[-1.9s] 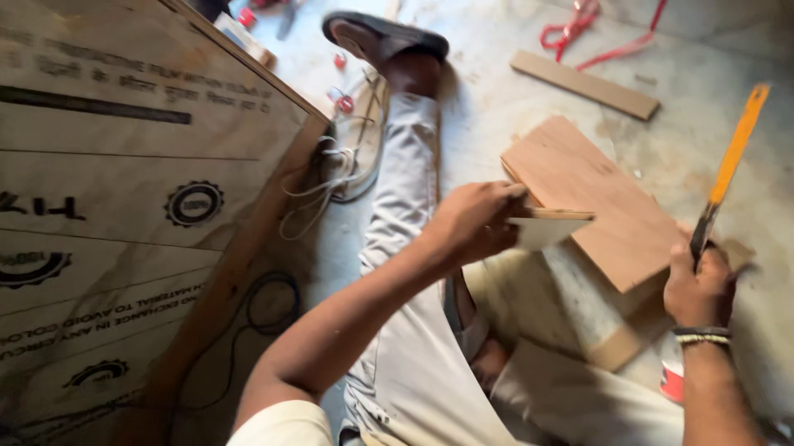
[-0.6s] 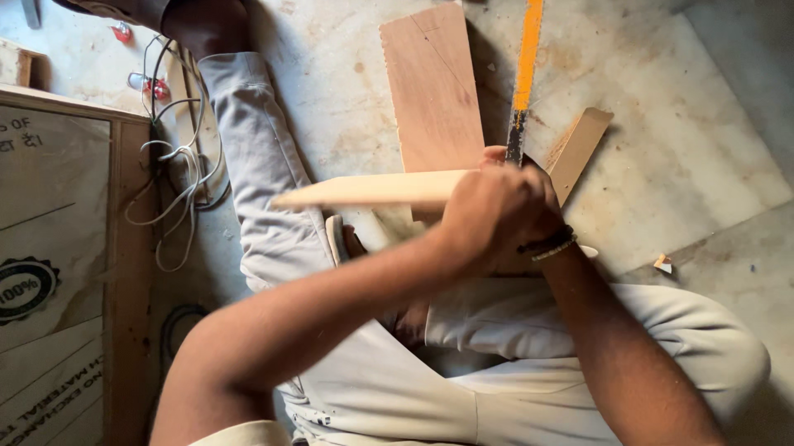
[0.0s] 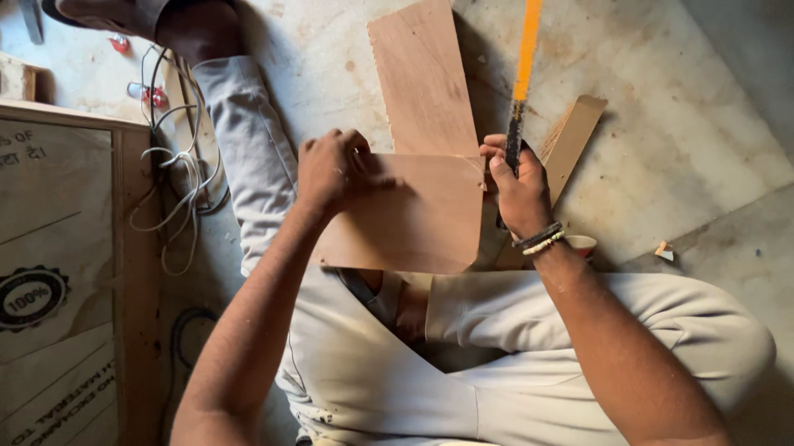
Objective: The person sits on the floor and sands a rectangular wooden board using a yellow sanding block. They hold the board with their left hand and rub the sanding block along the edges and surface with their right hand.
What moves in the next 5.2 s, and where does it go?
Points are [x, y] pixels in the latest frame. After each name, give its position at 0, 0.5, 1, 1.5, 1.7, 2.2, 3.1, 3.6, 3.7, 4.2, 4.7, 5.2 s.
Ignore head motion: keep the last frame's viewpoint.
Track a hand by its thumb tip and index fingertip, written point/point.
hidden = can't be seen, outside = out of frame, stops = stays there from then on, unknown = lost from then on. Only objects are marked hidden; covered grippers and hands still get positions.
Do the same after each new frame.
thin rectangular plywood board: [403, 213] [427, 101] [433, 119] [430, 128] [425, 116] [418, 120] [437, 129] [437, 130] [438, 131] [441, 130] [438, 132] [426, 119]
yellow saw blade with black handle: [521, 93] [600, 107] [593, 124] [563, 110] [558, 100] [521, 125] [527, 125] [526, 138] stops
left hand: [399, 190]/[361, 153] [515, 66]/[508, 71] [539, 117]/[535, 108] [499, 144]/[472, 59] [517, 155]/[454, 74] [505, 176]/[450, 91] [507, 190]/[465, 105] [505, 190]/[475, 108] [507, 189]/[479, 110] [503, 194]/[483, 115] [502, 192]/[479, 115] [498, 167]/[478, 99]
right hand: [495, 158]/[489, 144] [578, 134]/[554, 134] [573, 141]/[540, 137] [538, 148]/[523, 154] [542, 141]/[530, 149] [532, 180]/[542, 158] [532, 164]/[547, 158] [539, 184]/[550, 176] [529, 170]/[539, 165] [533, 182]/[545, 175] [532, 199]/[542, 191] [537, 193]/[541, 183]

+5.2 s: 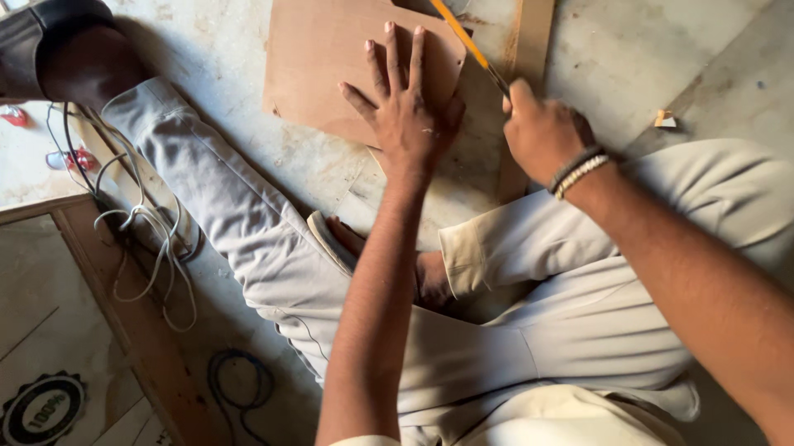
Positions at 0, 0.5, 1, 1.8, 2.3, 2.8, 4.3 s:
thin rectangular plywood board: [362, 72] [368, 79] [368, 83] [374, 73] [371, 81] [371, 75] [378, 80]
yellow saw blade with black handle: [479, 57] [464, 11] [481, 16] outside [452, 5] [462, 5] outside
left hand: [461, 97]/[413, 26] [474, 109]/[410, 28] [480, 92]/[406, 17] [486, 99]/[430, 18] [483, 101]/[438, 15] [487, 98]/[413, 18] [485, 103]/[433, 22]
right hand: [513, 110]/[513, 98] [490, 63]/[490, 50] [509, 70]/[506, 61] [484, 45]/[490, 28] [493, 60]/[495, 40] [501, 65]/[505, 42] [490, 49]/[489, 23]

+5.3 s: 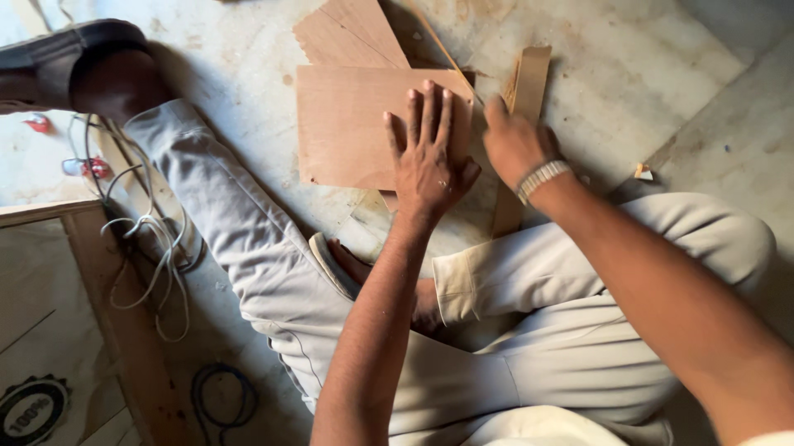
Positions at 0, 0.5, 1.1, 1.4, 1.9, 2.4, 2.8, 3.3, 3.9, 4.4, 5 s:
thin rectangular plywood board: [385, 129] [383, 130] [373, 125] [376, 118] [374, 113] [377, 113] [373, 119] [371, 120] [366, 112] [364, 109] [359, 107]
yellow saw blade with black handle: [457, 69] [465, 81] [450, 66] [493, 109] [492, 97] [490, 94] [449, 64] [480, 78] [477, 84] stops
left hand: [475, 166]/[443, 90] [476, 166]/[441, 90] [466, 155]/[424, 81] [471, 162]/[430, 84] [473, 156]/[422, 83] [469, 154]/[415, 82] [466, 156]/[413, 84] [461, 166]/[417, 89] [465, 147]/[393, 74] stops
right hand: [495, 124]/[496, 108] [498, 132]/[500, 119] [482, 108]/[484, 97] [516, 155]/[520, 145] [517, 155]/[526, 141] [516, 147]/[524, 135] [477, 98]/[481, 87] [499, 138]/[497, 128] [501, 143]/[500, 132] stops

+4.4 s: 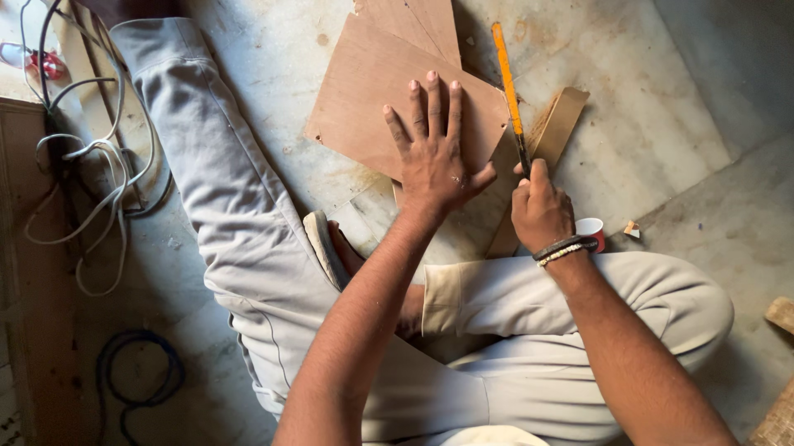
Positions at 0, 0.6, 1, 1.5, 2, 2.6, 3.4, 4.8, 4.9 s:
thin rectangular plywood board: [406, 108] [401, 104] [396, 109] [392, 103] [386, 99] [384, 128] [402, 112] [395, 112] [397, 105]
yellow saw blade with black handle: [515, 118] [514, 115] [501, 86] [491, 77] [505, 73] [502, 59] [519, 36] hidden hidden
left hand: [494, 167]/[448, 82] [490, 171]/[450, 80] [483, 169]/[449, 83] [483, 168]/[454, 83] [482, 153]/[438, 70] [455, 204]/[451, 121] [350, 109]/[286, 78] [537, 129]/[553, 84] [538, 121]/[544, 84]
right hand: [524, 182]/[524, 171] [522, 180]/[524, 168] [511, 151]/[515, 142] [508, 138]/[515, 120] [506, 154]/[506, 151] [480, 116]/[488, 129] [487, 94]/[486, 102] [529, 52]/[510, 57] [526, 50]/[509, 52]

